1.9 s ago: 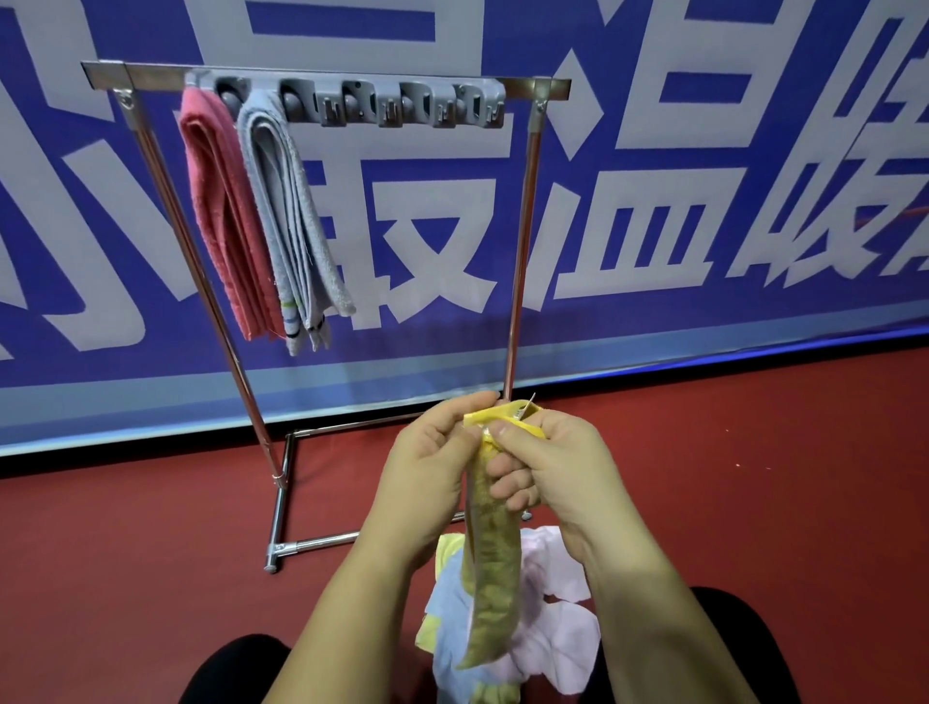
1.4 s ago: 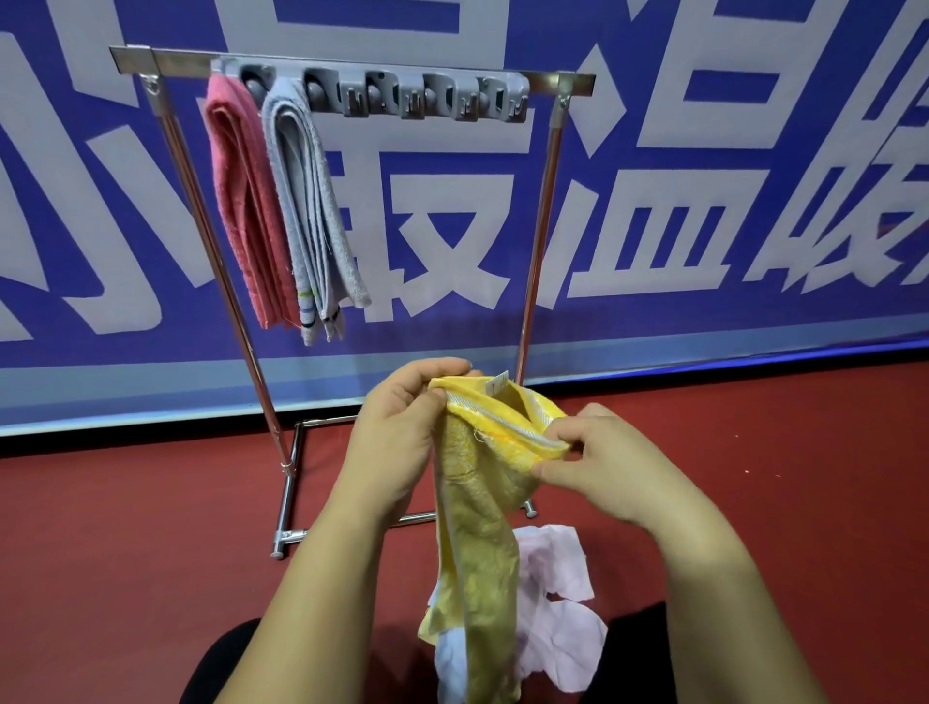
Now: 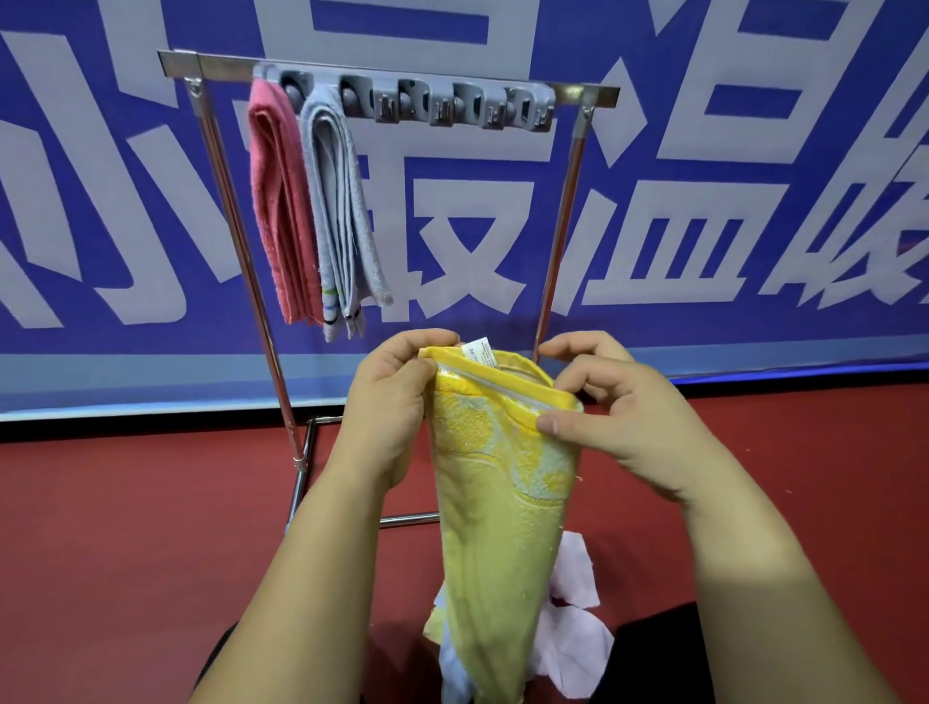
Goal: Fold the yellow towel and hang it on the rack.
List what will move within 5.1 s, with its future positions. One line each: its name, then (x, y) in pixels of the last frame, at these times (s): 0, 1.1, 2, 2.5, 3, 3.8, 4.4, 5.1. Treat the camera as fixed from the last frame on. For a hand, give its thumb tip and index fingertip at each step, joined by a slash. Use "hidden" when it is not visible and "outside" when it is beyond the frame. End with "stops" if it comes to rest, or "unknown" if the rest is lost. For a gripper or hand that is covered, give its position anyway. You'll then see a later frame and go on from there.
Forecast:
yellow patterned towel: (499, 515) (448, 470) (517, 396) (485, 336) (503, 363) (502, 351) (524, 368) (512, 386)
left hand: (429, 370)/(456, 345) (429, 371)/(458, 344) (434, 241)/(445, 219) (422, 137)/(428, 93) (408, 139)/(415, 83) (417, 147)/(444, 103) (428, 167)/(464, 158) (461, 227)/(486, 203)
right hand: (537, 424)/(556, 414) (492, 471)/(497, 431) (597, 198)/(581, 206) (596, 108)/(587, 119) (593, 98)/(581, 90) (605, 117)/(608, 114) (603, 128)/(603, 126) (576, 198)/(578, 215)

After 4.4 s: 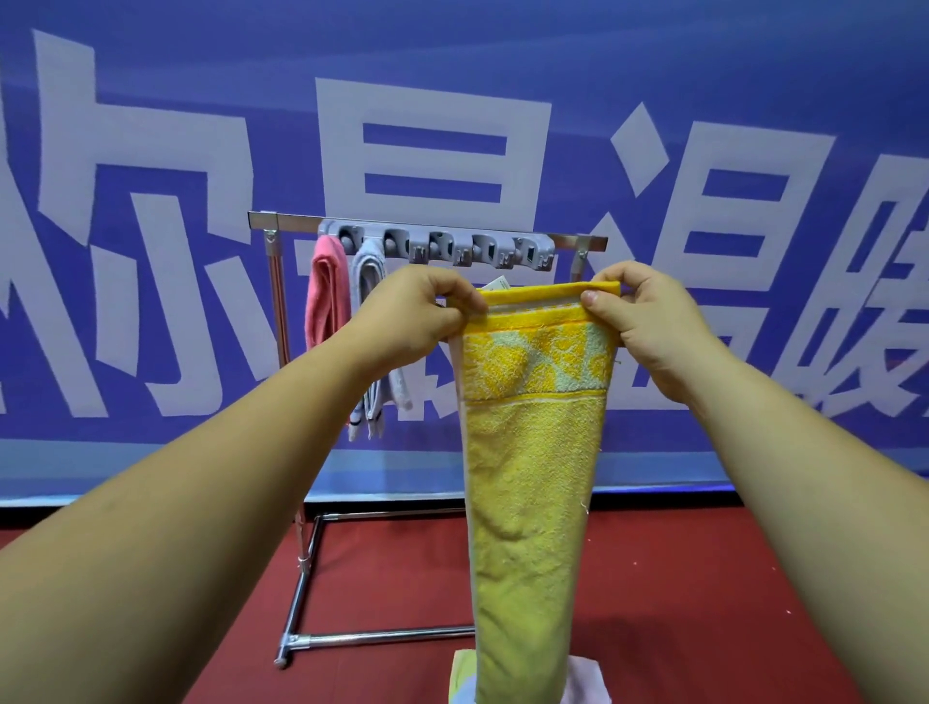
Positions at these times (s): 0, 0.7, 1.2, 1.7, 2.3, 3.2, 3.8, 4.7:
yellow patterned towel: (528, 479) (519, 494) (526, 470) (521, 481) (528, 514) (513, 499) (505, 502) (469, 532)
left hand: (454, 317)/(481, 312) (477, 359)/(497, 339) (477, 349)/(498, 310) (490, 351)/(508, 306) (522, 371)/(535, 317) (495, 372)/(513, 319) (484, 365)/(512, 333) (485, 379)/(506, 374)
right hand: (586, 293)/(586, 291) (570, 337)/(572, 350) (594, 306)/(593, 314) (599, 316)/(601, 322) (550, 333)/(553, 340) (538, 344)/(535, 301) (502, 376)/(498, 366) (524, 383)/(534, 383)

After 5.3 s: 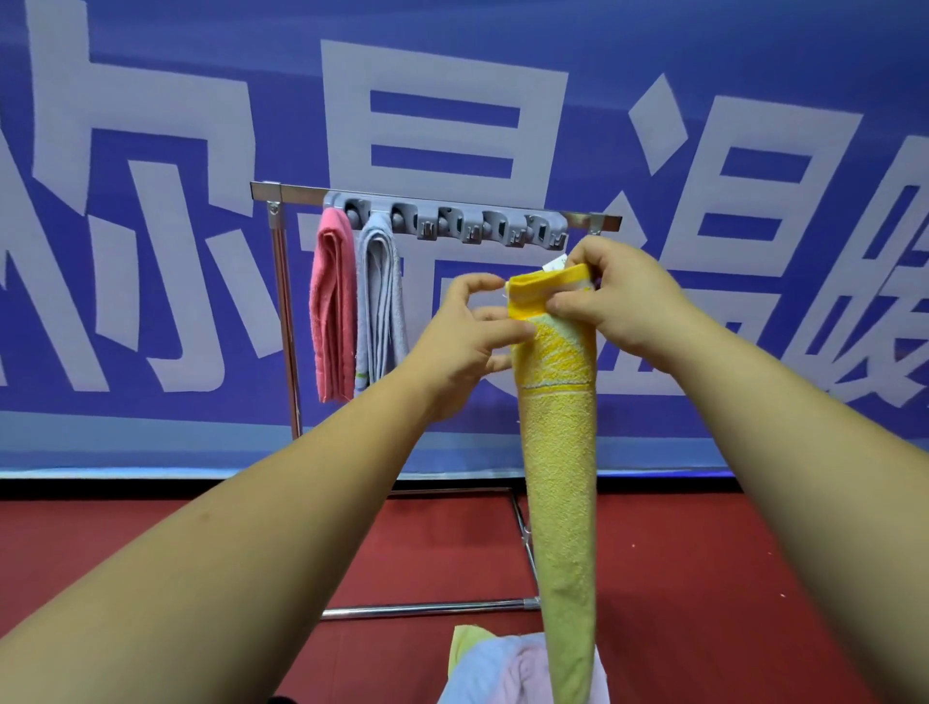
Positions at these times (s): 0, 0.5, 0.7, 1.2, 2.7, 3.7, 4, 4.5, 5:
yellow patterned towel: (562, 479) (565, 479) (559, 477) (566, 475) (544, 466) (539, 437) (530, 443) (500, 527) (523, 480)
left hand: (530, 339)/(512, 293) (568, 386)/(548, 355) (558, 376)/(564, 353) (565, 332)/(560, 326) (563, 380)/(550, 386) (537, 407)/(546, 392) (517, 409)/(528, 394) (501, 454)/(499, 450) (495, 392)/(490, 377)
right hand: (549, 299)/(563, 285) (608, 295)/(619, 272) (612, 297)/(621, 269) (592, 290)/(604, 269) (572, 266)/(589, 245) (615, 215)/(627, 197) (611, 228)/(621, 211) (524, 454)/(530, 485) (528, 424)/(520, 420)

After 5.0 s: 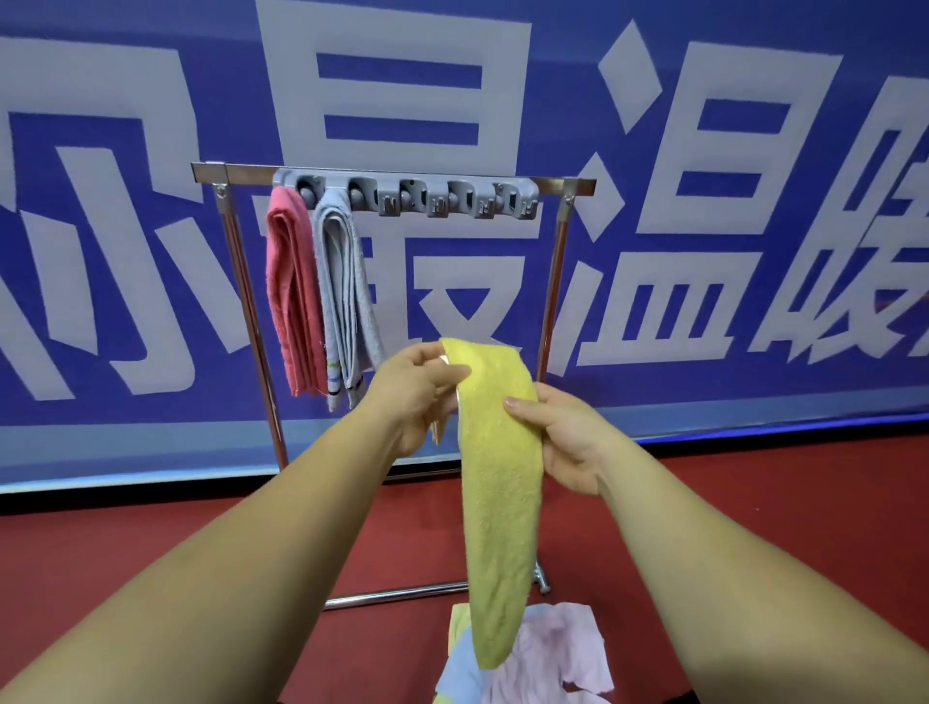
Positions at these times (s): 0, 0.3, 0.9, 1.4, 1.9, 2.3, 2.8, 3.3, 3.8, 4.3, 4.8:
yellow patterned towel: (501, 464) (518, 461) (530, 467) (498, 467) (500, 484) (492, 440) (482, 379) (480, 358) (501, 372) (485, 372) (489, 417)
left hand: (466, 374)/(461, 359) (480, 360)/(467, 400) (516, 419)/(524, 418) (522, 399)/(501, 401) (481, 404)/(505, 387) (487, 386)/(492, 348) (453, 340)/(416, 306) (475, 342)/(464, 305) (485, 326)/(474, 269) (452, 348)/(454, 277) (464, 379)/(489, 292)
right hand: (503, 406)/(496, 402) (526, 349)/(514, 349) (552, 361)/(536, 355) (516, 377)/(503, 382) (481, 411)/(506, 394) (496, 404)/(501, 348) (568, 438)/(552, 407) (561, 487)/(555, 490) (508, 434)/(503, 412) (527, 555)/(528, 544) (500, 261)/(467, 305)

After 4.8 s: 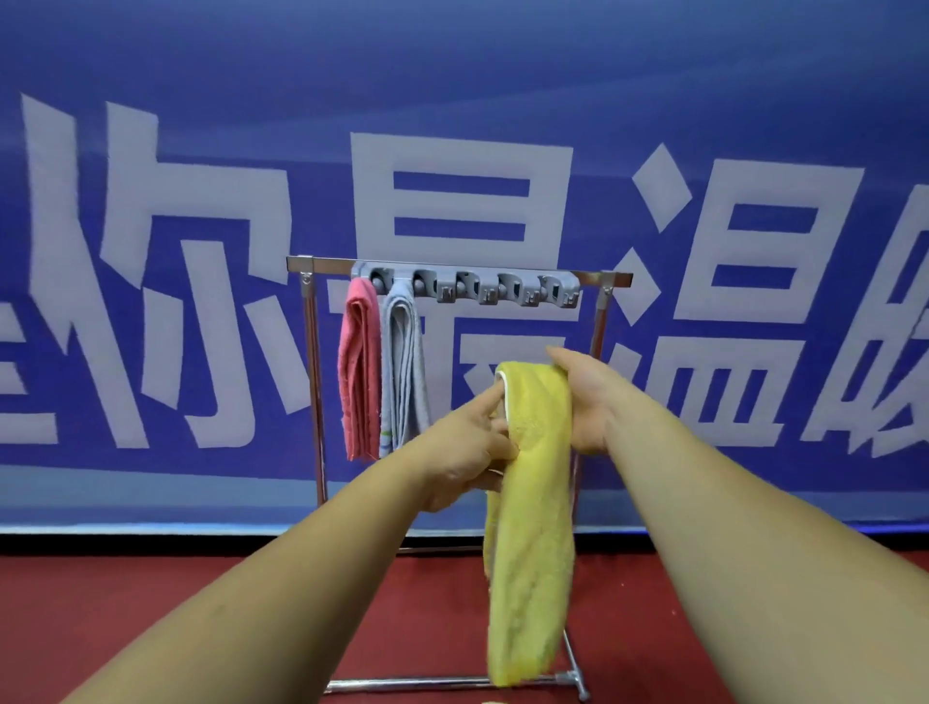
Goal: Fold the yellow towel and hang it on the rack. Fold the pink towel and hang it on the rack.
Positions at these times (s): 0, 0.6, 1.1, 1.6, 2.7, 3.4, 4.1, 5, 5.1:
yellow patterned towel: (533, 494) (492, 365) (469, 350) (449, 345) (437, 384) (450, 389) stops
left hand: (512, 457)/(536, 379) (466, 319)/(487, 305) (460, 272)/(466, 272) (436, 267)/(438, 269) (432, 312)/(437, 289) (473, 312)/(460, 264) (574, 480)/(544, 419) outside/(534, 687) outside/(531, 699)
right hand: (545, 351)/(514, 388) (486, 291)/(479, 306) (477, 275)/(476, 278) (465, 274)/(457, 275) (455, 307)/(451, 289) (494, 312)/(514, 277) (615, 489)/(636, 458) outside outside

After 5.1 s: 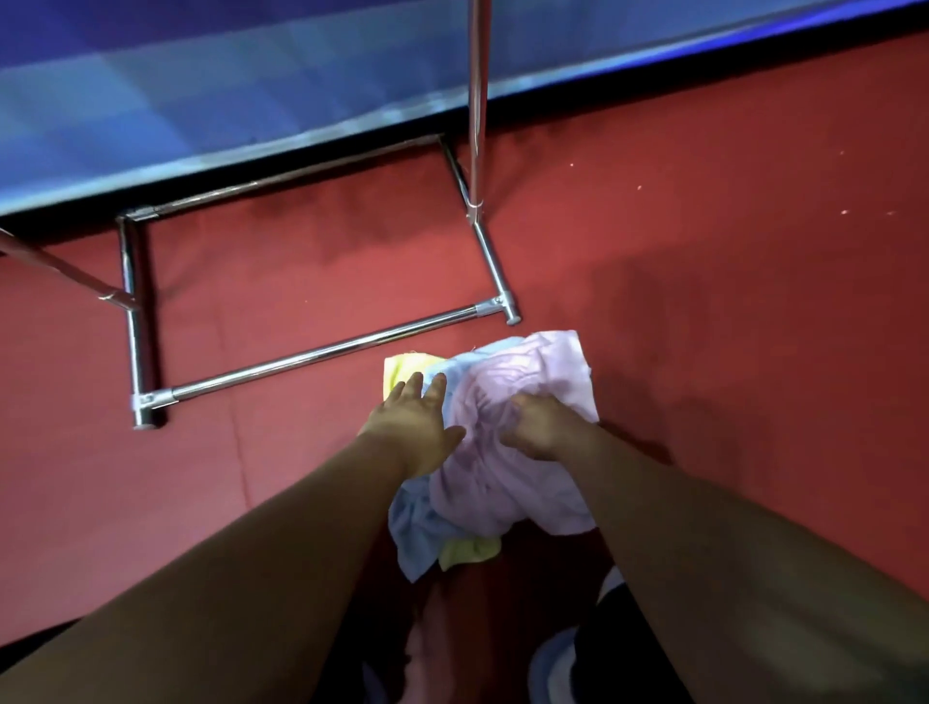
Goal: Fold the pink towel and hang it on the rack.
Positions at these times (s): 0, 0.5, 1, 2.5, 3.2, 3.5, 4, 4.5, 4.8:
light pink towel: (515, 438) (515, 438) (505, 452) (495, 458) (485, 465) (457, 491) hidden hidden hidden
left hand: (462, 425)/(437, 368) (457, 431)/(436, 378) (478, 407)/(467, 400) (448, 417)/(448, 430) (482, 368)/(470, 369) (372, 169)/(364, 222) unknown
right hand: (504, 431)/(518, 407) (509, 429)/(512, 398) (468, 407)/(453, 413) (491, 398)/(485, 400) (475, 366)/(478, 383) (472, 292)/(497, 303) unknown

